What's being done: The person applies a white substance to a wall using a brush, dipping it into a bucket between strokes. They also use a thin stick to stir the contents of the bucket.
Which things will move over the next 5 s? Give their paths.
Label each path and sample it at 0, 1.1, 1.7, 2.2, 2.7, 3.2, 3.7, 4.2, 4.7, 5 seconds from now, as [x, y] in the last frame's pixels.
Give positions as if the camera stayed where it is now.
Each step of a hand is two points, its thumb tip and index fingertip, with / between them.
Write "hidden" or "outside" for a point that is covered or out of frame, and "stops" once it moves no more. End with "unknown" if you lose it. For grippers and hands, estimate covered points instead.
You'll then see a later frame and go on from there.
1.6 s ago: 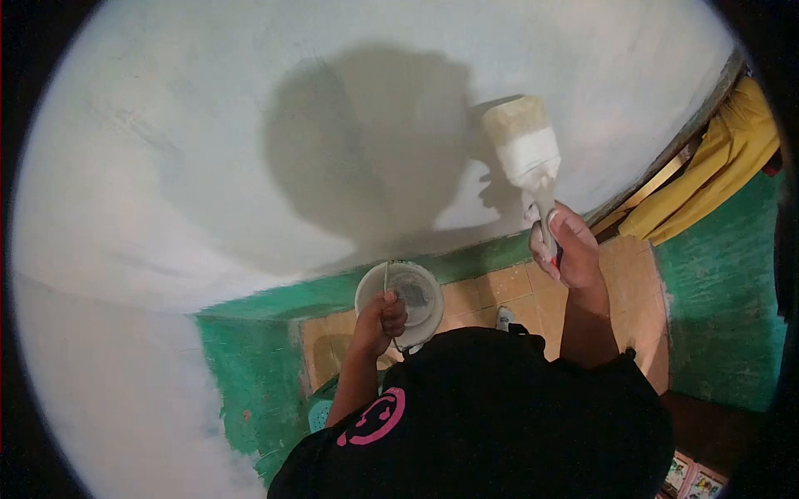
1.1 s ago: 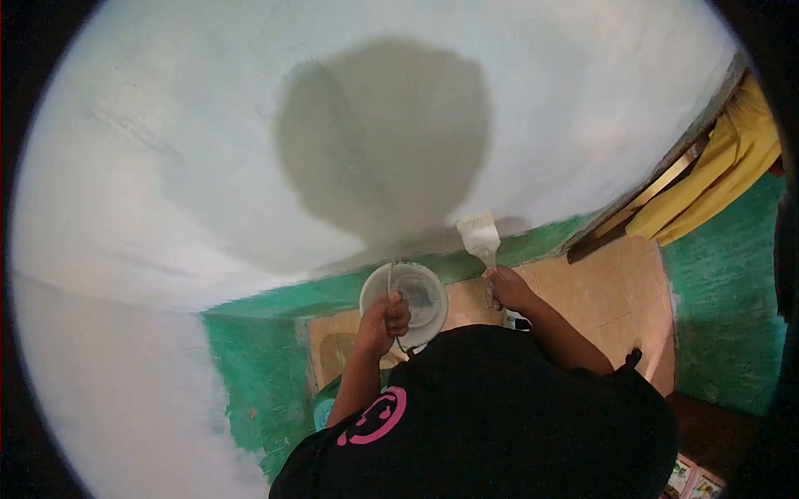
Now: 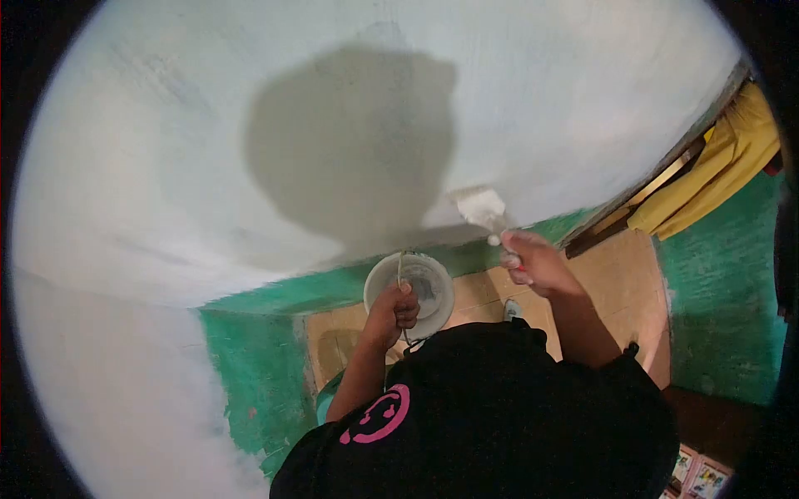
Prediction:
wide paint brush with red-tipped handle: [491, 220] [529, 170] [496, 214] [500, 229] [555, 176] [514, 224] [528, 196] [523, 215] [516, 247] [517, 230]
white plastic bucket with wire handle: [409, 294] [412, 291] [414, 293] [419, 291] [424, 290] [426, 287] [427, 291] [438, 294] [436, 303] [435, 304]
left hand: [406, 286]/[400, 295] [408, 282]/[401, 295] [410, 282]/[404, 294] [408, 280]/[401, 294] [411, 278]/[406, 291] [410, 277]/[409, 286] [413, 278]/[410, 289] [422, 280]/[417, 288] [409, 287]/[402, 301] [409, 289]/[402, 301]
right hand: [508, 234]/[495, 244] [544, 201]/[532, 219] [511, 229]/[506, 241] [512, 241]/[507, 256] [575, 202]/[561, 216] [524, 235]/[518, 250] [533, 212]/[528, 227] [533, 225]/[531, 242] [520, 257]/[516, 269] [520, 242]/[520, 251]

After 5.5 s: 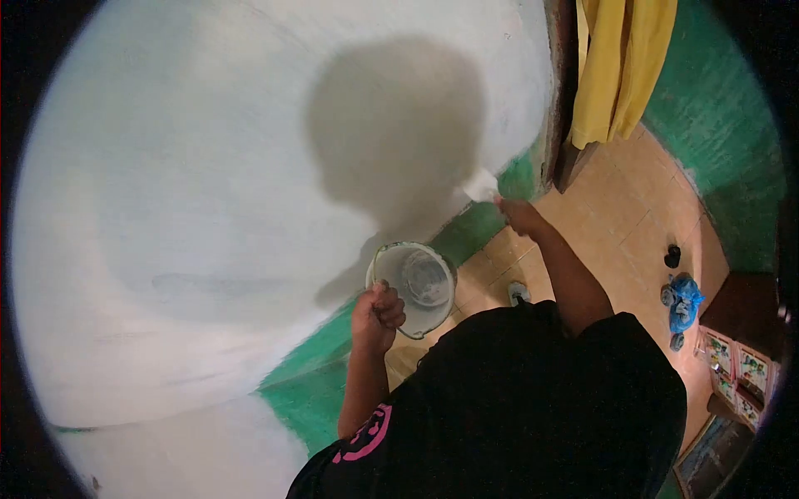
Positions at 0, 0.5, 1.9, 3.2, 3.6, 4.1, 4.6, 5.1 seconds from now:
wide paint brush with red-tipped handle: [488, 192] [479, 179] [484, 164] [476, 17] [487, 153] [479, 6] [507, 197] [536, 23]
white plastic bucket with wire handle: [411, 287] [405, 294] [409, 288] [396, 296] [400, 302] [402, 299] [418, 274] [453, 225]
left hand: [379, 287]/[376, 297] [375, 291]/[375, 303] [387, 280]/[388, 291] [390, 278]/[395, 288] [392, 281]/[396, 290] [391, 279]/[394, 291] [398, 265]/[400, 275] [438, 211]/[437, 226]
right hand: [496, 200]/[502, 216] [486, 194]/[498, 197] [507, 181]/[505, 186] [525, 48]/[519, 65] [507, 162]/[509, 184] [528, 13]/[527, 42] [518, 209]/[521, 216] [573, 42]/[569, 62]

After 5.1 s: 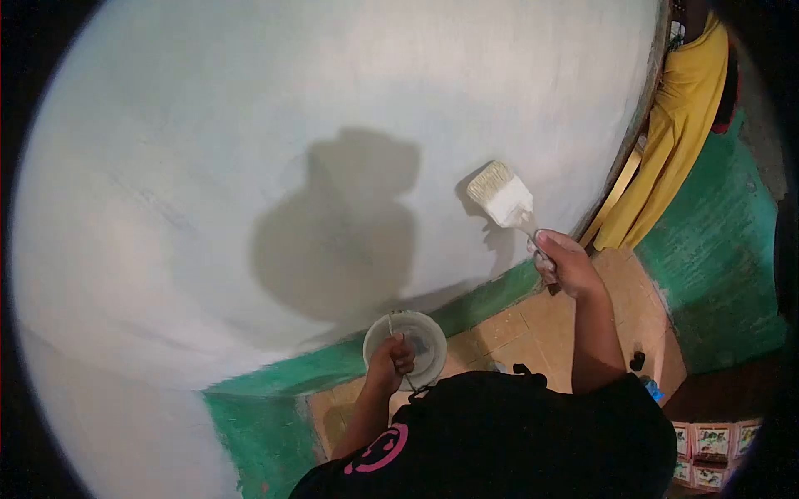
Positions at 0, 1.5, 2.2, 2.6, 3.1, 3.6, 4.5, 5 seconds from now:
wide paint brush with red-tipped handle: [517, 213] [520, 220] [503, 263] [509, 218] [504, 255] [475, 295] [479, 288] [534, 175]
white plastic bucket with wire handle: [406, 349] [406, 343] [401, 348] [398, 347] [393, 346] stops
left hand: [398, 337]/[394, 347] [397, 330]/[392, 344] [390, 333]/[383, 349] [386, 336]/[380, 349] [382, 336]/[378, 347] [371, 345]/[366, 353] [381, 336]/[374, 349] [381, 337]/[373, 349]
right hand: [540, 240]/[530, 254] [544, 235]/[539, 248] [517, 270]/[529, 277] [521, 234]/[516, 250] [520, 262]/[527, 268] [479, 304]/[480, 316] [488, 302]/[495, 301] [528, 217]/[536, 206]

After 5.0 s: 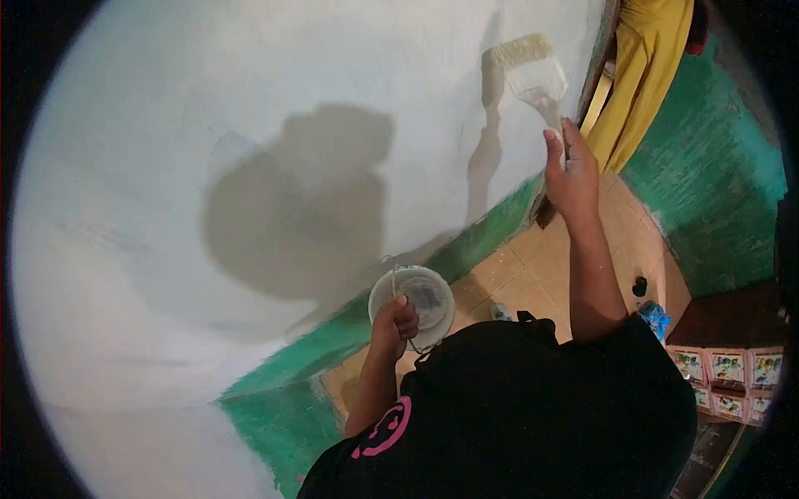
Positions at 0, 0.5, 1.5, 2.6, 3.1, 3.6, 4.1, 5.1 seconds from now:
wide paint brush with red-tipped handle: [543, 95] [485, 195] [497, 167] [529, 82] [468, 226] [510, 105] [485, 177] [488, 154]
right hand: [545, 137]/[548, 127] [506, 209]/[510, 205] [523, 186]/[526, 183] [553, 126]/[554, 114] [485, 239]/[486, 234] [522, 142]/[528, 130] [511, 185]/[511, 181] [515, 160]/[524, 165]

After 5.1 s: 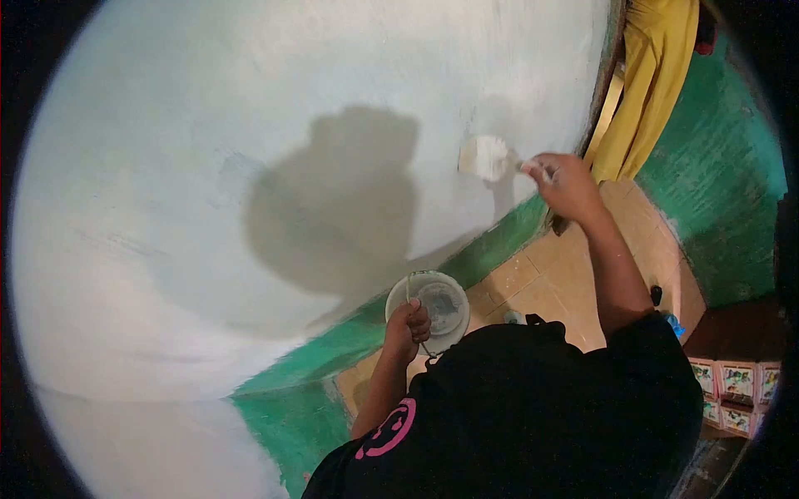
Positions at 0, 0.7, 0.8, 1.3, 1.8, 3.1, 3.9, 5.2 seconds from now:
wide paint brush with red-tipped handle: [503, 161] [475, 265] [480, 254] [465, 300] [440, 292] [425, 308] [510, 168] [501, 219]
left hand: [413, 301]/[408, 317] [414, 301]/[407, 318] [414, 303]/[407, 320] [416, 318]/[412, 322] [407, 334]/[406, 324] [428, 332]/[420, 327] [414, 329]/[412, 325] [403, 328]/[408, 325]
right hand: [529, 167]/[537, 172] [493, 275]/[495, 272] [498, 271]/[496, 271] [494, 307]/[487, 302] [461, 300]/[455, 289] [432, 319]/[429, 315] [539, 181]/[531, 175] [507, 227]/[504, 220]

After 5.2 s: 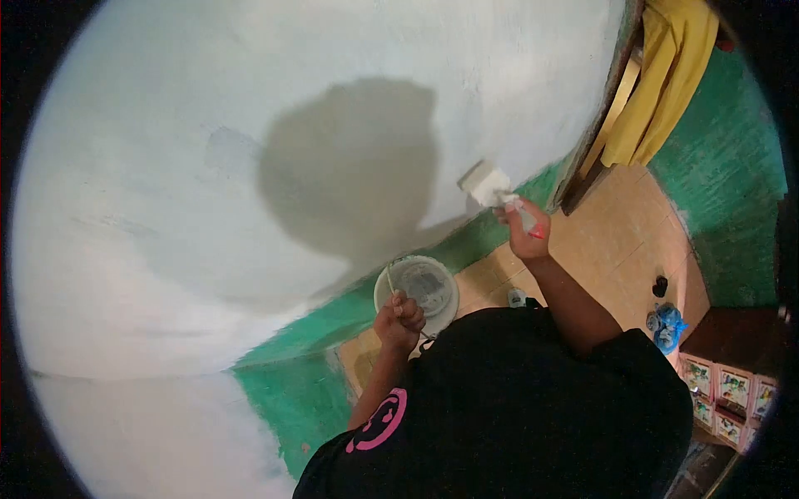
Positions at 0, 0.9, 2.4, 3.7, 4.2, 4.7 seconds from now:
wide paint brush with red-tipped handle: [502, 197] [537, 70] [481, 211] [399, 166] hidden [390, 199]
white plastic bucket with wire handle: [416, 297] [418, 301] [425, 279] [403, 327] [388, 341] [391, 339]
left hand: [394, 307]/[399, 303] [404, 307]/[400, 305] [412, 290]/[408, 290] [397, 327]/[396, 323] [382, 328]/[384, 332] [380, 335]/[379, 334]
right hand: [508, 206]/[504, 198] [564, 77]/[546, 69] [487, 217]/[487, 212] [439, 201]/[412, 197] unknown

